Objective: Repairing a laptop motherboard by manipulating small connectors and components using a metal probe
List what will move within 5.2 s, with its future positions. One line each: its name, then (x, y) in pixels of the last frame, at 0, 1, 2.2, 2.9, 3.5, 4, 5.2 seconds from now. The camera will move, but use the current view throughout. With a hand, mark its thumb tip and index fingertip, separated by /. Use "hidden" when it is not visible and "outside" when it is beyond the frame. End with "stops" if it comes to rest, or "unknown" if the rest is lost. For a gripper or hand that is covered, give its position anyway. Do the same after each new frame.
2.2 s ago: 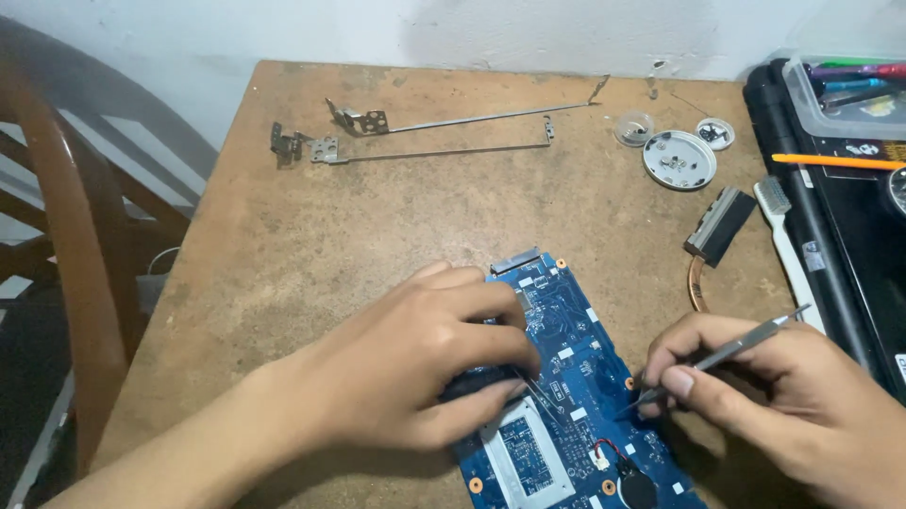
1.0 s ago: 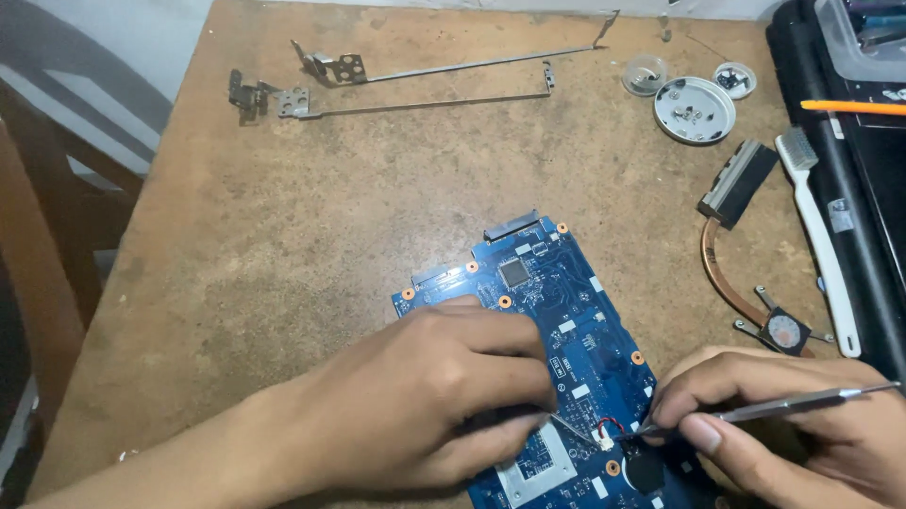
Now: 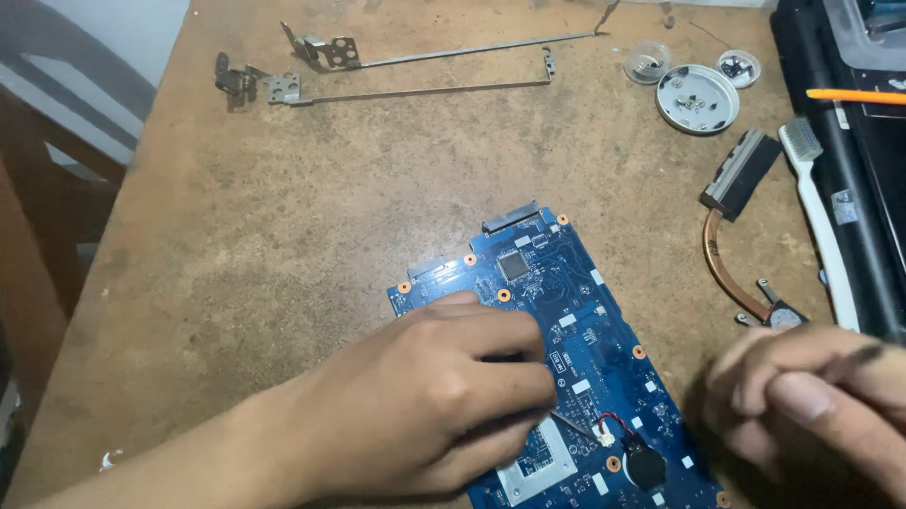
metal probe: (849, 362) hidden (755, 435) (760, 446) (754, 429) (747, 445) (761, 481)

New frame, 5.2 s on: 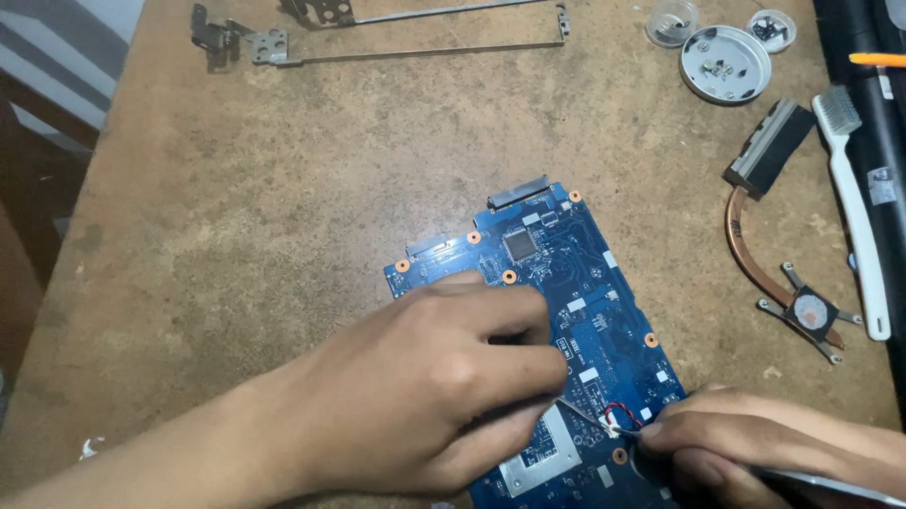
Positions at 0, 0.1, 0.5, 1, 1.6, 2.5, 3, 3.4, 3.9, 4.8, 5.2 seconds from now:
metal probe: (772, 474) (772, 475) (768, 477) (776, 473) (769, 474) (762, 476) (761, 476) (752, 478) (630, 435) (761, 432) (763, 441)
metal tweezers: (563, 403) (561, 401) (541, 430) (557, 449) (566, 442) stops
left hand: (541, 404)/(524, 404) (543, 401)/(520, 401) (527, 442)/(492, 441) (544, 450)/(505, 462) (559, 447)/(511, 463) (554, 437)/(510, 459) (556, 440)/(501, 462) (549, 436)/(503, 466) (556, 446)/(506, 462) (544, 437)/(495, 465) (545, 432)/(489, 464)
right hand: (704, 467)/(648, 429) (703, 468)/(646, 429) (693, 470)/(640, 432) (696, 468)/(646, 428) (695, 464)/(645, 429) (633, 438)/(724, 476) (639, 440)/(731, 475) (699, 480)/(639, 433) (696, 478)/(638, 434) (693, 428)/(651, 427) (699, 432)/(656, 429)

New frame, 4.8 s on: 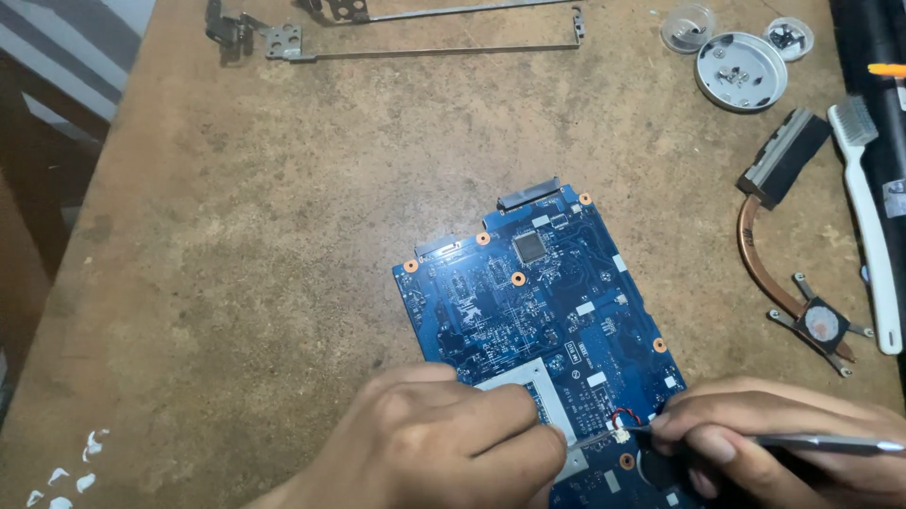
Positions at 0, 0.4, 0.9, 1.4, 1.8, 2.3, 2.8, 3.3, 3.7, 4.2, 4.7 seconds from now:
metal probe: (772, 441) (773, 450) (775, 459) (778, 441) (775, 444) (774, 449) (775, 467) (768, 474) (772, 452) (770, 447) (778, 428)
left hand: (553, 439)/(503, 467) (554, 435)/(497, 466) (552, 435)/(504, 466) (561, 441)/(502, 464) (552, 432)/(500, 467) (542, 426)/(495, 467) (555, 436)/(499, 463) (569, 446)/(502, 464) (572, 443)/(501, 469) (563, 444)/(502, 466) (557, 439)/(496, 469)
right hand: (702, 435)/(658, 432) (707, 439)/(663, 435) (716, 453)/(648, 433) (706, 433)/(660, 431) (704, 432)/(661, 433) (716, 442)/(666, 432) (714, 466)/(653, 451) (723, 476)/(659, 440) (712, 436)/(664, 427) (707, 430)/(655, 425) (731, 419)/(676, 413)

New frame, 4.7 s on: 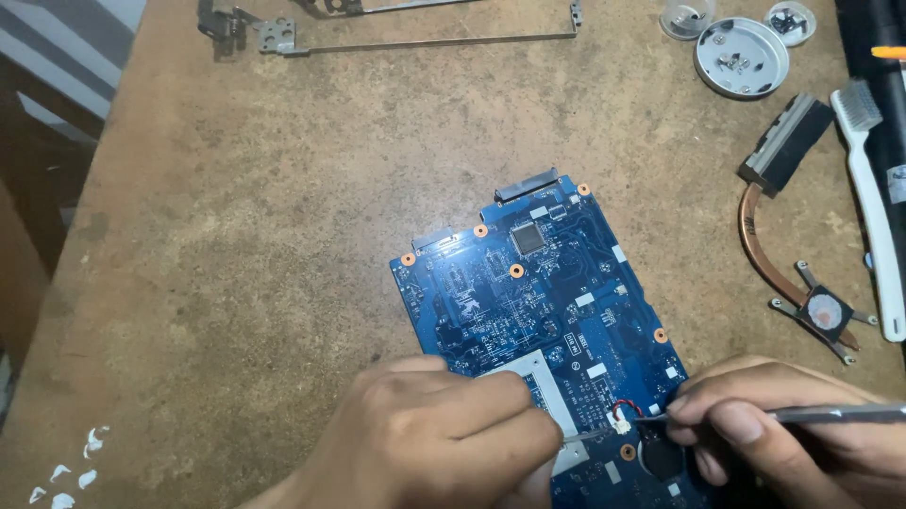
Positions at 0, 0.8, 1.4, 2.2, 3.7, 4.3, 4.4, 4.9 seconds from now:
metal probe: (779, 416) (777, 419) (771, 418) (771, 422) (775, 429) (850, 416) (818, 415) (701, 412)
metal tweezers: (569, 438) (570, 435) (573, 435) (576, 430) (571, 432) (566, 438) (547, 448) (497, 439)
left hand: (555, 431)/(493, 461) (517, 418)/(494, 454) (552, 427)/(498, 455) (554, 424)/(496, 452) (534, 420)/(493, 456) (506, 427)/(490, 455) (514, 433)/(490, 453) (540, 412)/(498, 447)
right hand: (731, 408)/(676, 403) (717, 409)/(669, 409) (711, 409)/(668, 405) (709, 417)/(665, 415) (705, 421)/(659, 427) (814, 414)/(734, 423) (877, 410)/(796, 434) (743, 413)/(689, 375)

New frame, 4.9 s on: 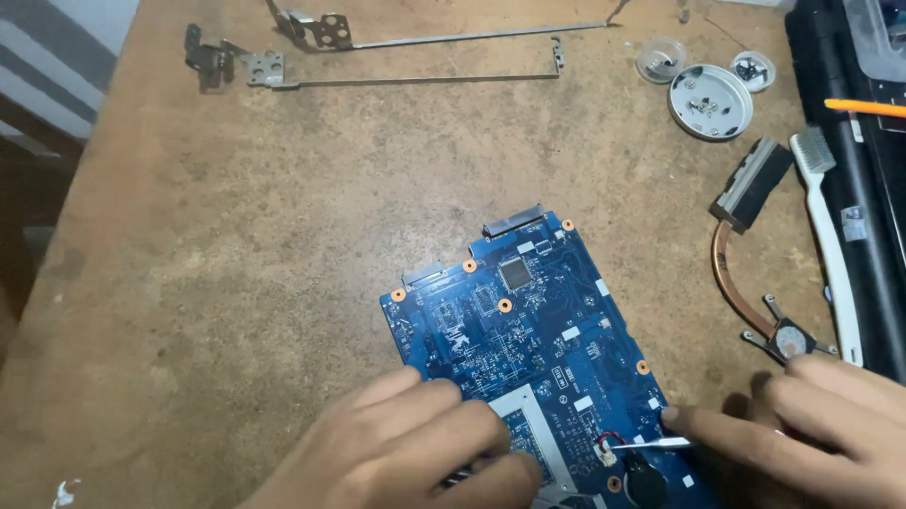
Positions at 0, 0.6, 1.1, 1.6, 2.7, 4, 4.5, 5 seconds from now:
metal tweezers: (488, 482) (505, 416) (548, 474) (506, 471) (531, 466) (535, 469) stops
left hand: (530, 454)/(489, 489) (521, 446)/(523, 420) outside/(521, 498) (533, 462)/(525, 455) (548, 474)/(558, 443) (550, 454)/(562, 444) (550, 453)/(565, 442) (556, 456)/(557, 456)
right hand: (719, 444)/(669, 407) (698, 428)/(662, 404) (720, 452)/(668, 409) (691, 439)/(665, 410) (701, 440)/(652, 407) (701, 465)/(658, 423) (712, 478)/(656, 422) (710, 475)/(654, 425)

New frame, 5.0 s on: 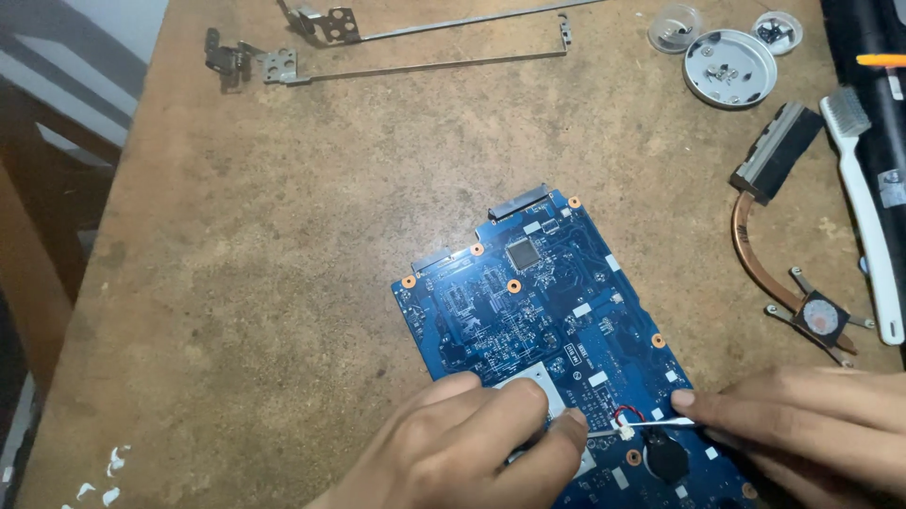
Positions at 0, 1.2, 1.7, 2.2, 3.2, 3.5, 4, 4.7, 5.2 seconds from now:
metal probe: (685, 421) (677, 417) (674, 415) (730, 419) (734, 432) (726, 471) (780, 416) (830, 364) (863, 298)
metal tweezers: (546, 444) (547, 436) (548, 432) (566, 446) (558, 431) (497, 364) (429, 263) (381, 174) (397, 183)
left hand: (564, 429)/(567, 431) (561, 409)/(561, 426) (561, 407)/(566, 419) (579, 450)/(573, 430) (557, 435)/(530, 427) (506, 363)/(498, 349) (445, 263)/(435, 251) (377, 191)/(386, 182) (383, 201)/(422, 158)
right hand: (732, 454)/(671, 403) (740, 448)/(664, 398) (750, 457)/(668, 403) (732, 439)/(697, 411) (717, 451)/(681, 433) (722, 467)/(665, 445) (760, 447)/(780, 454) (813, 371)/(780, 357) (875, 268)/(831, 263)

